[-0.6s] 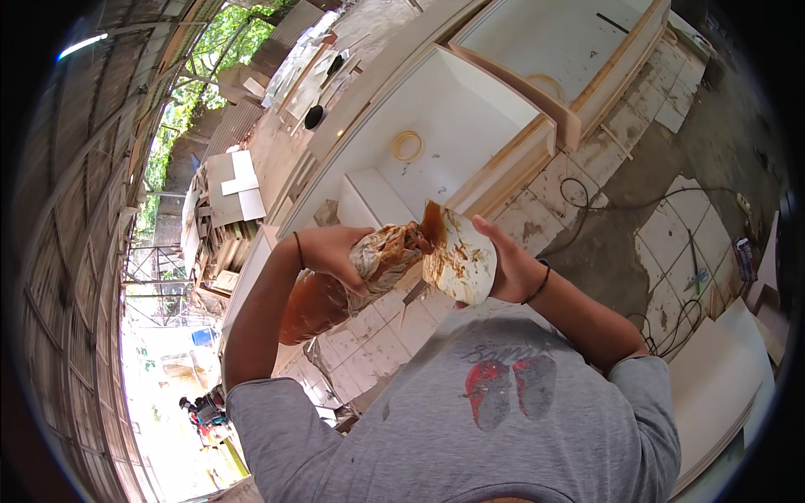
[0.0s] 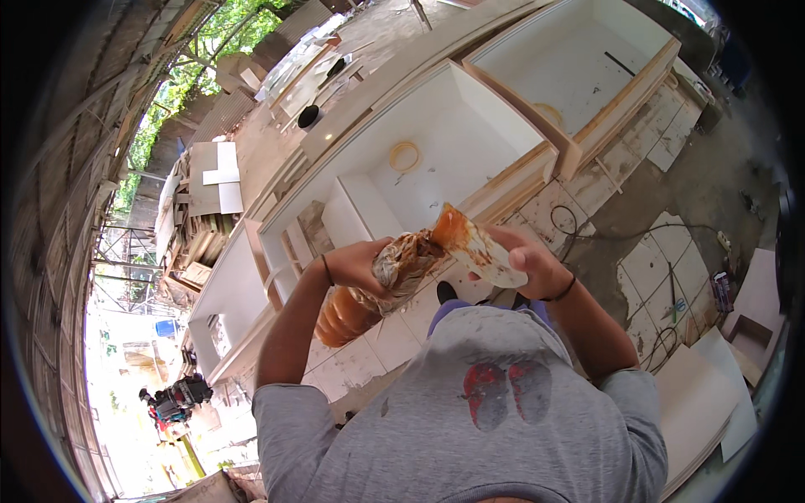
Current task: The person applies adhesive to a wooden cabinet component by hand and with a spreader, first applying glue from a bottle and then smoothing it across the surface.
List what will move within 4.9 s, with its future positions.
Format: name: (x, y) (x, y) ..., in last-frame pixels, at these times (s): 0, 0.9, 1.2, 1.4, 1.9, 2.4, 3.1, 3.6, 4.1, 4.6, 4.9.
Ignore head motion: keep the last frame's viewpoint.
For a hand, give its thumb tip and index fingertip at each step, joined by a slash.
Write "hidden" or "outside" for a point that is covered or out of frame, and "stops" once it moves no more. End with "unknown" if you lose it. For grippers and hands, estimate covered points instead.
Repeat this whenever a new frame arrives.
plastic bottle of amber glue: (377, 284) (426, 311) (429, 322) (428, 320) (427, 318) (425, 319) (421, 316) (415, 321) stops
white glue-stained spreader: (475, 246) (492, 212) (496, 206) (500, 208) (501, 204) (501, 202) (490, 215) stops
left hand: (389, 299)/(404, 252) (440, 327)/(416, 298) (442, 338)/(424, 311) (441, 336)/(424, 308) (440, 335)/(421, 305) (439, 336)/(420, 307) (433, 331)/(415, 306) (430, 338)/(406, 308) stops
right hand: (521, 247)/(461, 231) (485, 230)/(489, 204) (488, 226)/(488, 203) (493, 229)/(493, 207) (494, 224)/(495, 203) (495, 222)/(496, 202) (483, 236)/(484, 215) stops

